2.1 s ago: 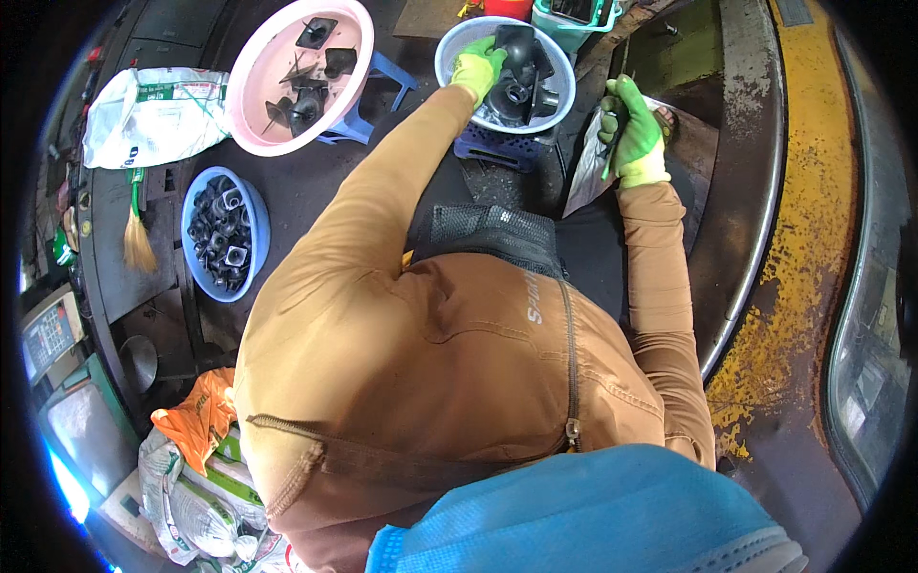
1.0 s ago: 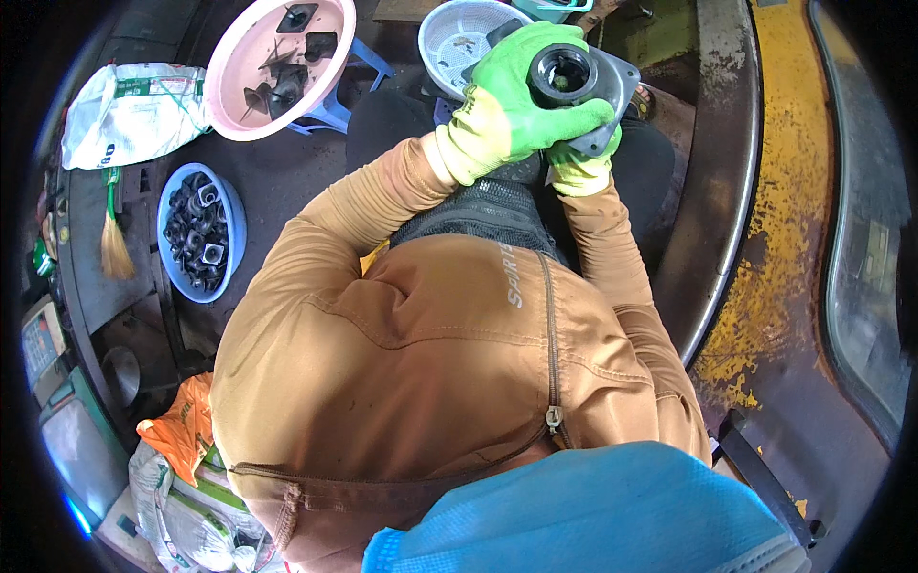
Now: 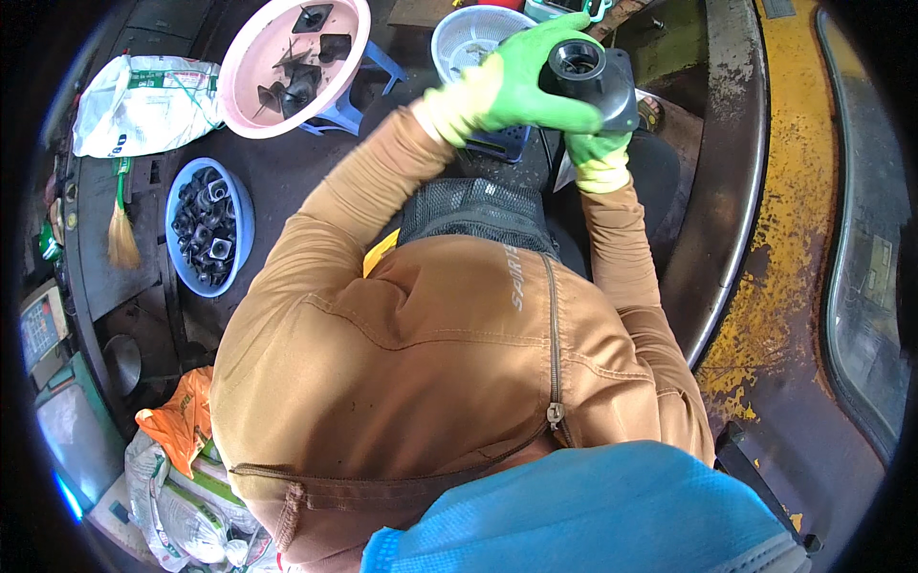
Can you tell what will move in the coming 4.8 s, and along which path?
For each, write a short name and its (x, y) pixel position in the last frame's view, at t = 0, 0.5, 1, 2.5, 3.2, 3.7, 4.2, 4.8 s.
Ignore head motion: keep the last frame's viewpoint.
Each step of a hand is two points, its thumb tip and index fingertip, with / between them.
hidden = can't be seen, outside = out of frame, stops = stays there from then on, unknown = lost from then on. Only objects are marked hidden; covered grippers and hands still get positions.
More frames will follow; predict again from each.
black plastic horn with square flange: (588, 80) (583, 108) (558, 149) (576, 116) (584, 114) (554, 163) (531, 45) (528, 67)
left hand: (592, 108)/(595, 41) (593, 132)/(613, 89) (545, 179)/(589, 155) (567, 138)/(622, 96) (587, 140)/(614, 96) (534, 202)/(595, 180) (521, 34)/(548, 28) (538, 81)/(552, 58)
right hand: (555, 90)/(574, 59) (555, 111)/(564, 72) (528, 173)/(523, 120) (530, 125)/(553, 72) (541, 119)/(551, 75) (559, 197)/(504, 178) (583, 73)/(585, 56) (574, 89)/(578, 68)

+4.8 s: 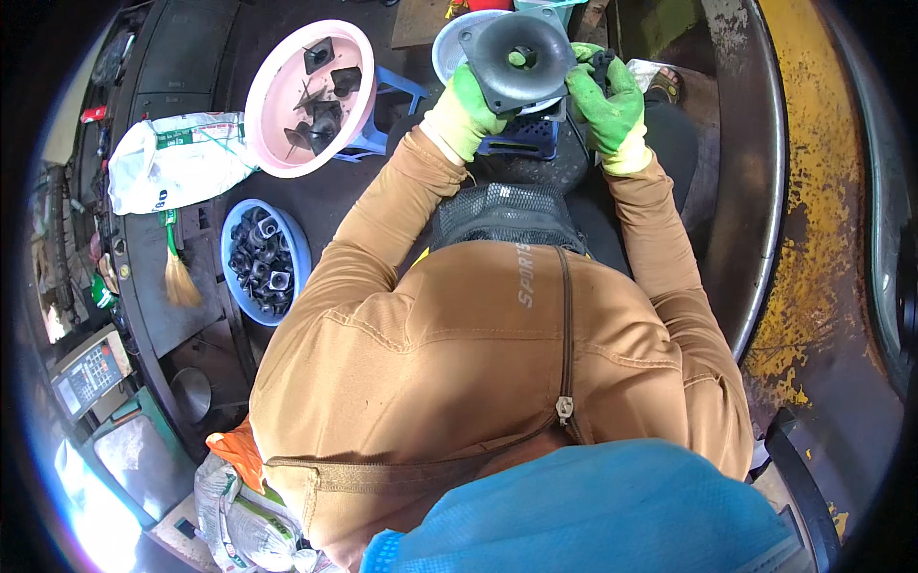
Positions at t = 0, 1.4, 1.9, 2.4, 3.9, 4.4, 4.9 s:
black plastic horn with square flange: (519, 60) (535, 59) (491, 74) (485, 109) (488, 58) (489, 68) (503, 92)
green and black trimming knife: (600, 72) (584, 117) (559, 61) (545, 87) (532, 68) (527, 80) (593, 196)
left hand: (532, 73)/(541, 46) (471, 14)/outside (460, 16)/(523, 33) (473, 42)/(530, 72) (479, 59)/outside (501, 111)/(475, 8) (468, 127)/(513, 133)
right hand: (565, 72)/(565, 50) (579, 56)/(564, 46) (567, 73)/(554, 52) (561, 93)/(541, 77) (537, 86)/(527, 62) (532, 90)/(511, 86) (583, 91)/(556, 116)

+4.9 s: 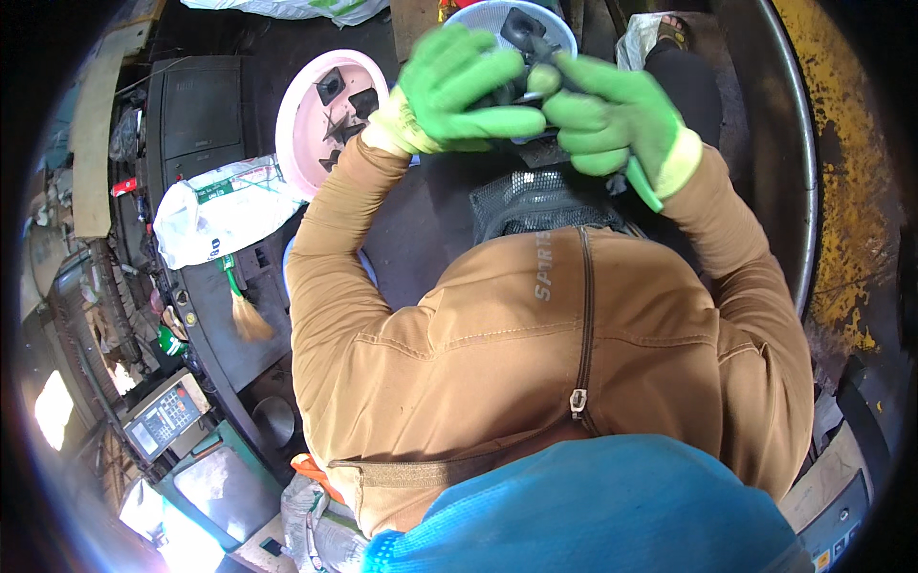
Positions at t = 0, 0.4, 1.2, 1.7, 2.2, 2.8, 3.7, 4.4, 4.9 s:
black plastic horn with square flange: (505, 83) (398, 65) (356, 172) (328, 302) hidden hidden hidden hidden hidden
green and black trimming knife: (614, 165) (532, 45) (562, 44) (598, 42) (594, 44) (607, 34) (538, 58) outside hidden
left hand: (484, 124)/(525, 121) (363, 80)/(354, 25) (369, 186)/(357, 177) (349, 287)/(347, 285) (375, 149)/(374, 137) (528, 79)/(521, 46) (547, 77)/(561, 66) outside unknown
right hand: (573, 61)/(555, 93) (516, 31)/(519, 28) (533, 4)/(526, 20) (549, 5)/(546, 24) (560, 11)/(547, 12) (601, 4)/(590, 3) (654, 77)/(667, 44) unknown

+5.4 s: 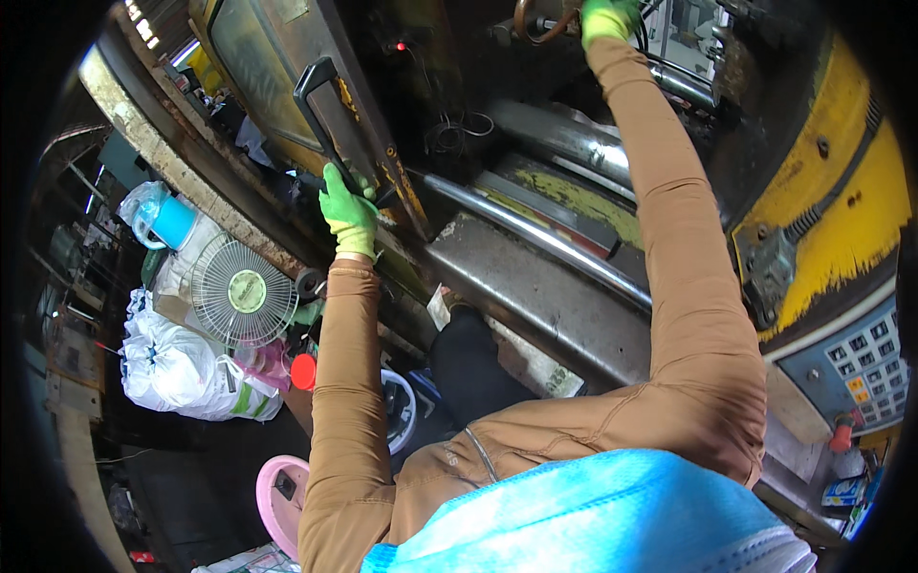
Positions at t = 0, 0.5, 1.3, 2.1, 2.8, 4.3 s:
green and black trimming knife: (314, 180) (312, 188) (313, 191) (333, 178) (392, 204) (525, 353)
yellow sliding machine door with window: (294, 93) (306, 121) (309, 121) (315, 122) (346, 97) (624, 153)
black molded plastic part: hidden hidden hidden (596, 44) (757, 429) hidden
left hand: (323, 166)/(345, 164) (327, 174)/(346, 169) (327, 174)/(346, 168) (346, 161)/(368, 170) (423, 195)/(439, 195) (538, 374)/(550, 374)
right hand: outside (630, 1)/outside (626, 1)/(630, 2) outside (762, 438)/(763, 431) (780, 300)/(860, 282)

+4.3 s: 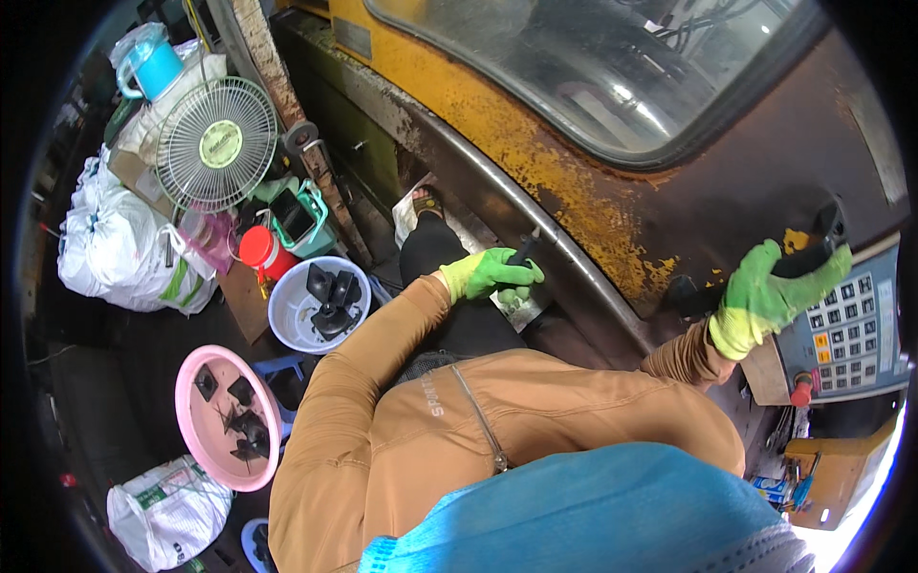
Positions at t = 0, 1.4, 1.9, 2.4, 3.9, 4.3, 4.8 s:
green and black trimming knife: (521, 254) (517, 246) (524, 248) (521, 248) (386, 258) (390, 276) hidden
yellow sliding machine door with window: (653, 115) (605, 89) (608, 81) (607, 79) (575, 156) stops
black plastic horn with square flange: hidden hidden hidden hidden hidden (327, 318) (336, 288)
left hand: (531, 276)/(538, 282) (535, 265)/(543, 263) (537, 268)/(545, 266) (535, 266)/(542, 265) (339, 297)/(329, 298) (334, 316)/(319, 307) (355, 288)/(310, 265)
right hand: (780, 243)/(842, 244) (766, 260)/(838, 263) (764, 257)/(835, 254) (764, 256)/(835, 254) (382, 237)/(368, 240) (371, 258)/(363, 262) (351, 304)/(335, 268)

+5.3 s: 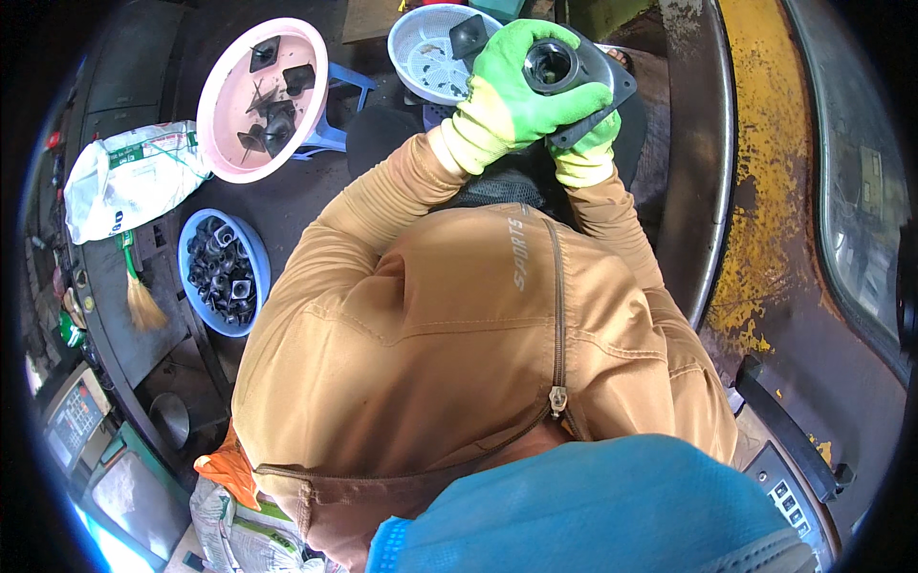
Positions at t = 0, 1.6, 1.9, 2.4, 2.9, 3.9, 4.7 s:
black plastic horn with square flange: (568, 80) (568, 91) (557, 95) (554, 120) (572, 59) (555, 102) (580, 76)
left hand: (593, 100)/(572, 50) (589, 117)/(593, 65) (566, 120)/(584, 80) (551, 150)/(582, 120) (588, 80)/(575, 23) (564, 128)/(587, 90) (604, 97)/(589, 44)
right hand: (552, 86)/(549, 51) (530, 105)/(541, 66) (524, 127)/(522, 81) (531, 143)/(523, 95) (547, 70)/(559, 38) (528, 146)/(532, 87) (564, 74)/(571, 51)

